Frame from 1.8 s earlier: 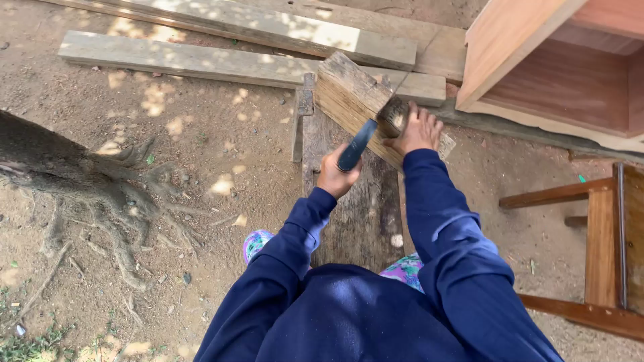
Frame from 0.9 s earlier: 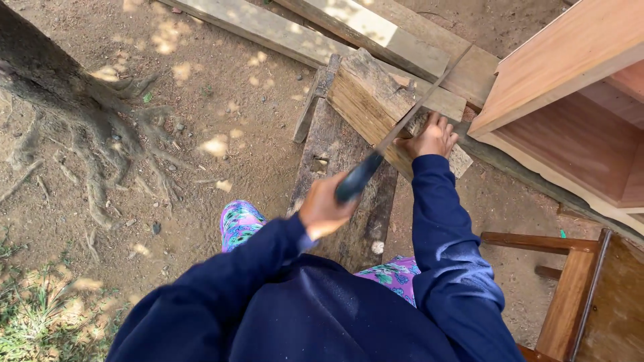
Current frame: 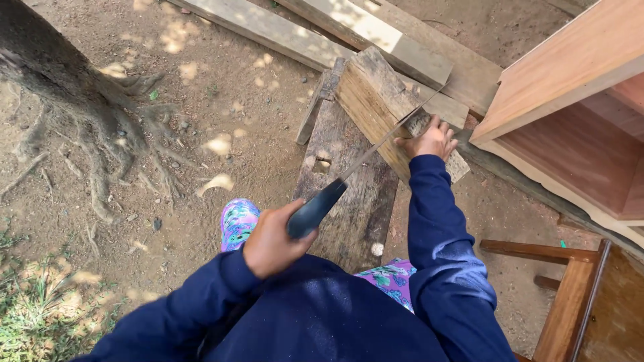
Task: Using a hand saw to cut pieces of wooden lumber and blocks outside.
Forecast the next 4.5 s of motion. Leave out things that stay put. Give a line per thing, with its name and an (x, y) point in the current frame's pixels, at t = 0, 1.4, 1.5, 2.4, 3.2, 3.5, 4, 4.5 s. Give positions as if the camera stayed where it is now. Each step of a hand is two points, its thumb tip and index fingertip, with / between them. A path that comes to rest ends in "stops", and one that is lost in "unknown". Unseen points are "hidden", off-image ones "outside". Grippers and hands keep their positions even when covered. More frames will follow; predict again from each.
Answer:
hand saw with dark blue handle: (360, 162) (427, 94) (403, 121) (434, 91) (347, 165) (440, 83) (356, 156) (411, 109)
weathered notched wooden block: (394, 116) (397, 104) (394, 112) (391, 101) (394, 115) (397, 96) (394, 117) (395, 103)
left hand: (315, 231)/(310, 209) (396, 126)/(391, 120) (377, 159)/(376, 149) (405, 124)/(400, 114) (289, 236)/(287, 228) (411, 123)/(406, 113) (316, 216)/(317, 204) (387, 144)/(384, 135)

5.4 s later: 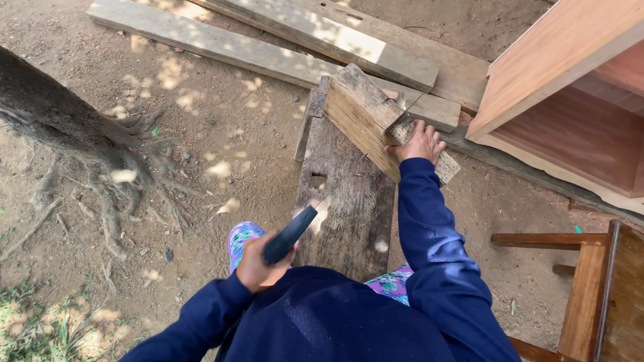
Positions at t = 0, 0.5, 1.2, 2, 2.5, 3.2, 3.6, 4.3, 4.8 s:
hand saw with dark blue handle: (335, 186) (427, 95) (379, 168) (373, 169) (411, 142) (354, 187) (428, 129) (342, 188) (443, 121)
weathered notched wooden block: (385, 126) (386, 112) (403, 135) (405, 142) (403, 137) (402, 141) (407, 140) stops
left hand: (294, 253)/(290, 246) (400, 130)/(393, 126) (326, 231)/(324, 227) (311, 246)/(306, 245) (365, 188)/(360, 179) (289, 270)/(287, 270) (383, 171)/(375, 168) (277, 275)/(273, 267) (401, 157)/(391, 159)
right hand: (384, 152)/(418, 124) (393, 144)/(426, 121) (403, 157)/(434, 132) (405, 159)/(434, 137) (401, 161)/(431, 137) (403, 159)/(434, 134) (402, 161)/(434, 135) (407, 158)/(436, 135) (408, 160)/(436, 138)

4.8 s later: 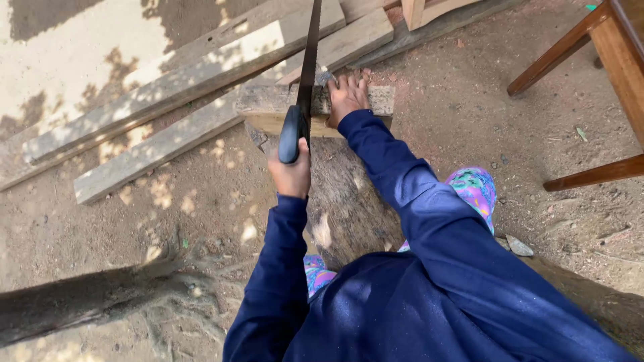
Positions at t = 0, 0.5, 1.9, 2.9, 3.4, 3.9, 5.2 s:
hand saw with dark blue handle: (307, 80) (307, 153) (302, 194) (304, 186) (309, 80) (308, 132) (306, 168)
left hand: (303, 138)/(300, 145) (303, 244)/(301, 244) (298, 290)/(294, 288) (302, 292)/(302, 289) (304, 139)/(301, 145) (309, 225)/(309, 221) (303, 268)/(304, 270)

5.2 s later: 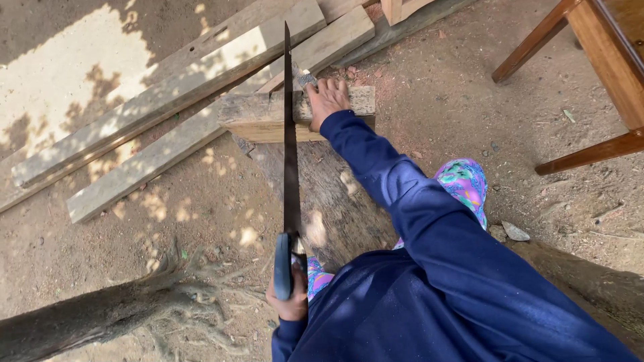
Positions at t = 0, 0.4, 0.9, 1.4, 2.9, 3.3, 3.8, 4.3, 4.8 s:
hand saw with dark blue handle: (291, 169) (283, 153) (288, 93) (284, 189) (291, 150) (287, 191) (277, 113) (275, 202) (277, 109)
weathered notched wooden block: (299, 115) (298, 113) (299, 113) (294, 117) (299, 131) stops
left hand: (296, 269)/(298, 270) (277, 245)/(280, 248) (293, 165)/(289, 163) (286, 282)/(286, 284) (296, 246)/(291, 246) (287, 283)/(283, 285) (286, 186)/(284, 183) (269, 298)/(260, 290) (285, 177)/(282, 177)
right hand: (313, 128)/(311, 85) (311, 129)/(310, 87) (316, 125)/(315, 87) (308, 130)/(310, 91) (335, 151)/(319, 125) (332, 158)/(318, 122) (333, 152)/(316, 123) stops

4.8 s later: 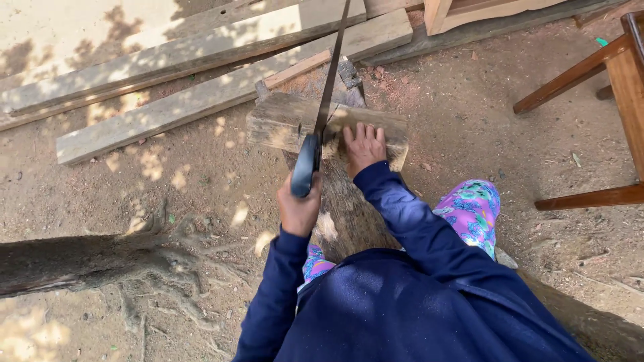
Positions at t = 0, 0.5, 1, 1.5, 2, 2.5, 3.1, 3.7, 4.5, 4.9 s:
hand saw with dark blue handle: (325, 104) (295, 201) (327, 104) (302, 203) (325, 111) (301, 204) (308, 107) (311, 110) (295, 222) (298, 111)
weathered notched wooden block: (329, 130) (327, 128) (329, 128) (329, 121) (330, 132) (330, 122) (319, 113) (314, 97) (313, 100) (305, 94)
left hand: (316, 174)/(312, 172) (266, 303)/(262, 293) (313, 177)/(311, 181) (285, 310)/(278, 301) (313, 183)/(312, 185) (281, 311)/(274, 302) (305, 168)/(302, 165) (321, 164)/(316, 162) (298, 313)/(294, 308) (307, 141)/(299, 128)
right hand: (355, 158)/(348, 127) (353, 161)/(349, 131) (357, 157)/(350, 123) (354, 147)/(352, 108) (356, 160)/(350, 126) (359, 144)/(354, 113) (352, 143)/(346, 104) (348, 119)/(351, 71) (344, 121)/(349, 71) (344, 118)/(348, 60)

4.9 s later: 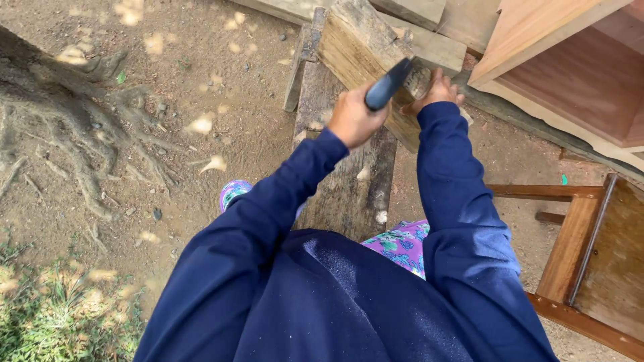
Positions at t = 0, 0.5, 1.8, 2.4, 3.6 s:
hand saw with dark blue handle: (401, 72) (357, 118) (327, 160) (401, 75) (360, 129)
weathered notched wooden block: (384, 68) (391, 76) (389, 75) (393, 74) (404, 74)
left hand: (388, 103)/(385, 88) (299, 196)/(297, 183) (277, 243)/(276, 236) (372, 132)/(369, 124) (306, 209)/(299, 206)

